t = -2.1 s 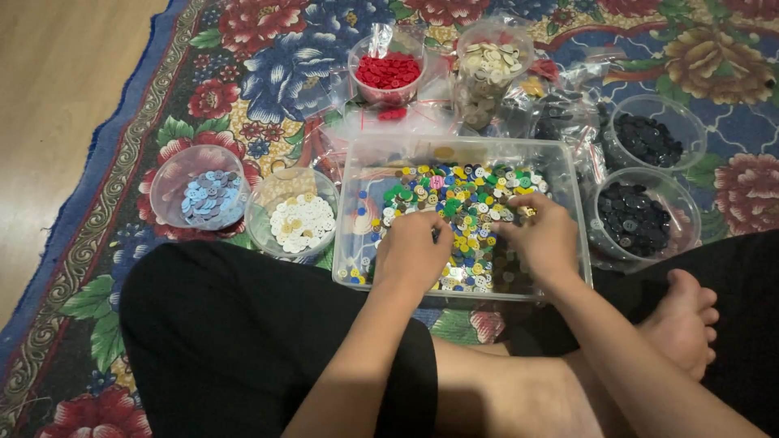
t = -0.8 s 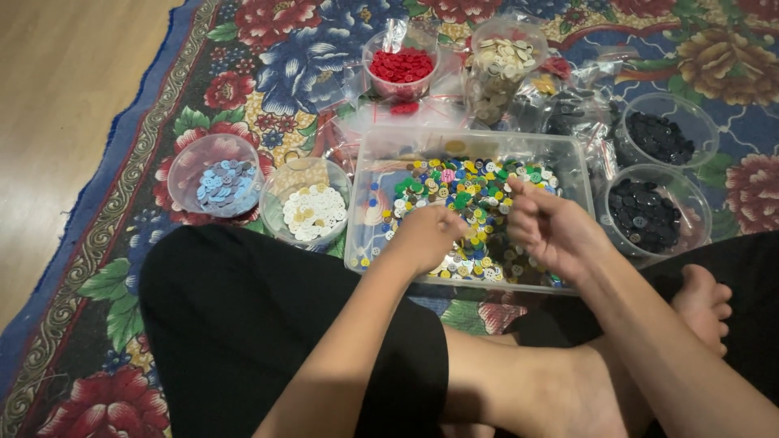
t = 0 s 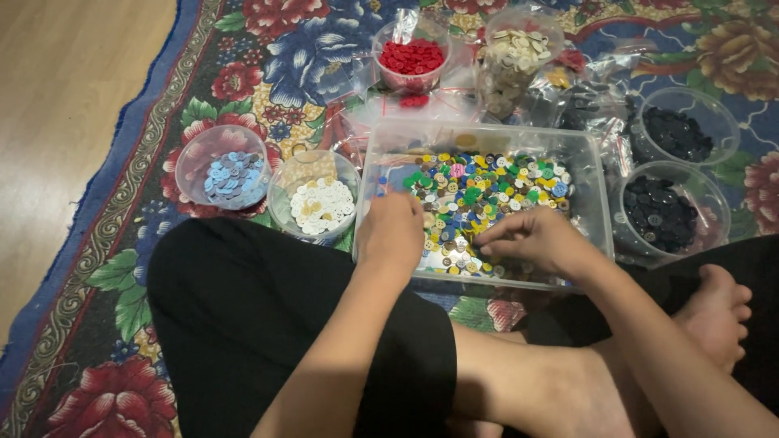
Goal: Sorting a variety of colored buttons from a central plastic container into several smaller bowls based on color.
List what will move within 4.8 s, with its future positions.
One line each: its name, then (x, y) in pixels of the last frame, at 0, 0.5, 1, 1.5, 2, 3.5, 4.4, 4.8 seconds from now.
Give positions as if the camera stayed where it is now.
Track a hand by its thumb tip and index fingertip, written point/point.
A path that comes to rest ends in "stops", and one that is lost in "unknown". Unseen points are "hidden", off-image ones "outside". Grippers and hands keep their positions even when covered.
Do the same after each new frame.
handful of beige buttons: hidden hidden (385, 192) hidden hidden (425, 176) hidden hidden
left hand: (411, 219)/(419, 221) (415, 233)/(420, 235) (388, 170)/(398, 168) (396, 220)/(403, 217) (405, 181)/(403, 199) (418, 150)/(431, 146) (408, 168)/(418, 168) (398, 174)/(405, 171)
right hand: (486, 257)/(476, 244) (499, 243)/(490, 232) (481, 262)/(473, 256) (499, 235)/(490, 226) (454, 228)/(443, 217) (481, 165)/(470, 179) (455, 174)/(459, 180) (455, 190)/(451, 185)

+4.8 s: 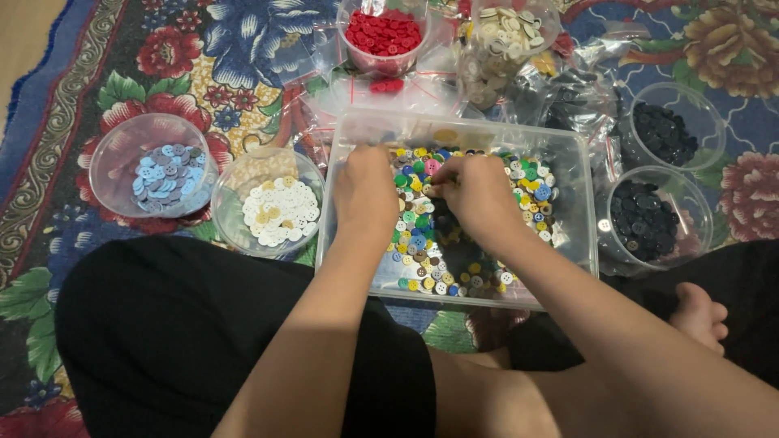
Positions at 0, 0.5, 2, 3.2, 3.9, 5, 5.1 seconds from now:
left hand: (376, 174)/(385, 170) (383, 153)/(407, 175) (400, 188)/(403, 189) (373, 141)/(400, 140) (400, 181)/(396, 187) (403, 175)/(406, 188) (407, 180)/(402, 181)
right hand: (440, 192)/(435, 186) (431, 195)/(432, 192) (429, 191)/(433, 193) (465, 187)/(444, 190) (439, 201)/(424, 185) (428, 212)/(428, 199) (430, 217)/(426, 207)

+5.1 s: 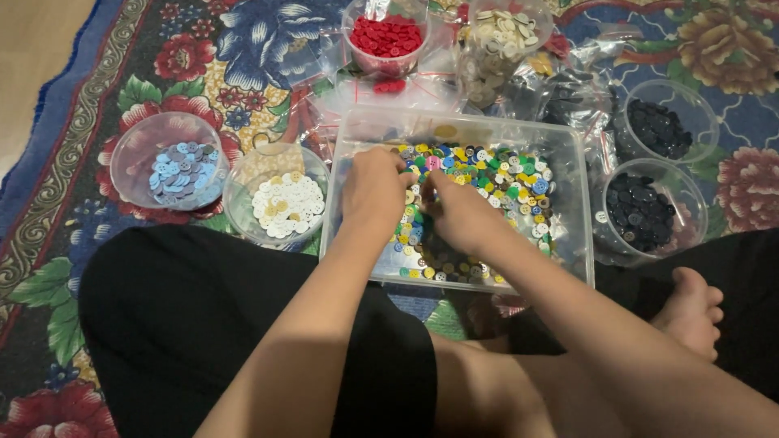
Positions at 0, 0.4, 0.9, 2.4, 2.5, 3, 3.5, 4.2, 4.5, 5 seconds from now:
left hand: (408, 172)/(403, 174) (392, 163)/(401, 175) (447, 196)/(442, 213) (384, 222)/(376, 219) (382, 224)/(381, 220) (399, 200)/(394, 222) (381, 166)/(403, 173) (374, 238)/(366, 217) (385, 222)/(369, 227) (393, 164)/(404, 166)
right hand: (431, 209)/(427, 199) (444, 185)/(441, 196) (465, 190)/(454, 195) (427, 263)/(419, 258) (424, 260)/(420, 257) (496, 186)/(505, 204) (425, 216)/(419, 225) (416, 217)/(422, 218) (411, 225)/(411, 221) (501, 166)/(502, 182)

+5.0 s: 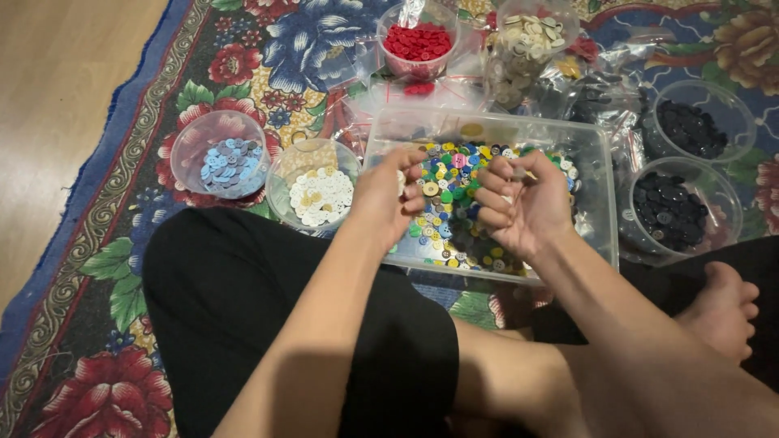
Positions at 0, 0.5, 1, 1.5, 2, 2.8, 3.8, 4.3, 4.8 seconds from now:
left hand: (412, 153)/(422, 156) (397, 208)/(404, 208) (404, 190)/(403, 199) (302, 126)/(320, 150) (295, 158)/(306, 150) (302, 155)/(303, 127) (478, 246)/(472, 221) (470, 236)/(481, 187) (459, 231)/(469, 232)
right hand: (514, 155)/(516, 171) (475, 173)/(467, 195) (441, 208)/(430, 193) (438, 199)/(430, 192) (426, 199)/(435, 199) (363, 146)/(350, 142) (501, 212)/(509, 194) (532, 217)/(548, 178) (527, 215)/(525, 208)

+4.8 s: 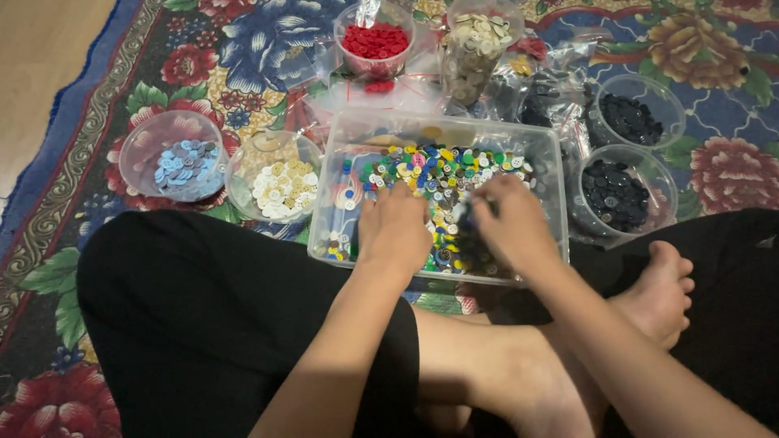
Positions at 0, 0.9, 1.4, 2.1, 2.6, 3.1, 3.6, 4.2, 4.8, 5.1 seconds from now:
left hand: (413, 224)/(424, 225) (472, 192)/(472, 188) (462, 168)/(465, 174) (469, 171)/(472, 166) (480, 161)/(480, 164) (483, 146)/(478, 155) (460, 163)/(460, 170) (456, 163)/(455, 167) (399, 128)/(416, 129) (384, 150)/(388, 148)
right hand: (476, 206)/(475, 199) (491, 186)/(492, 183) (504, 175)/(509, 179) (491, 192)/(487, 194) (508, 169)/(497, 175) (514, 177)/(503, 201) (494, 176)/(492, 172) (495, 162)/(481, 174) (483, 172)/(474, 164) (474, 172)/(465, 163)

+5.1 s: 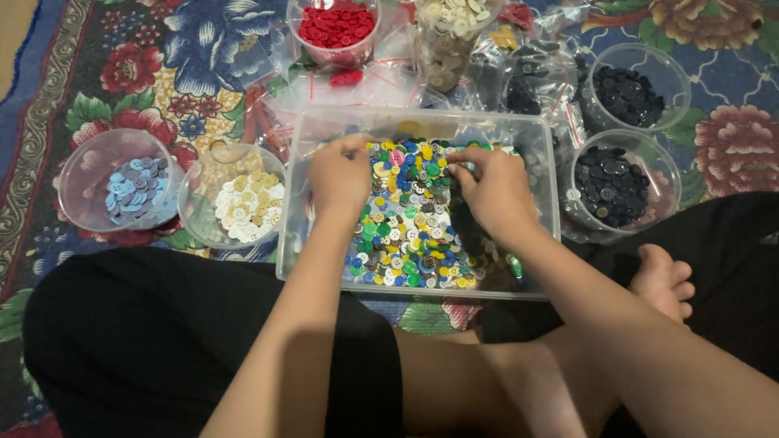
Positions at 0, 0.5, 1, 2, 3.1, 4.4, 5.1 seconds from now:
left hand: (360, 149)/(366, 146) (421, 187)/(430, 175) (410, 179)/(415, 174) (422, 152)/(417, 155) (412, 140)/(427, 149) (422, 163)/(422, 168) (395, 182)/(398, 180)
right hand: (459, 170)/(449, 160) (459, 172)/(462, 174) (499, 148)/(484, 151) (467, 184)/(457, 177) (473, 181)/(477, 186) (496, 164)/(504, 181) (473, 184)/(469, 198)

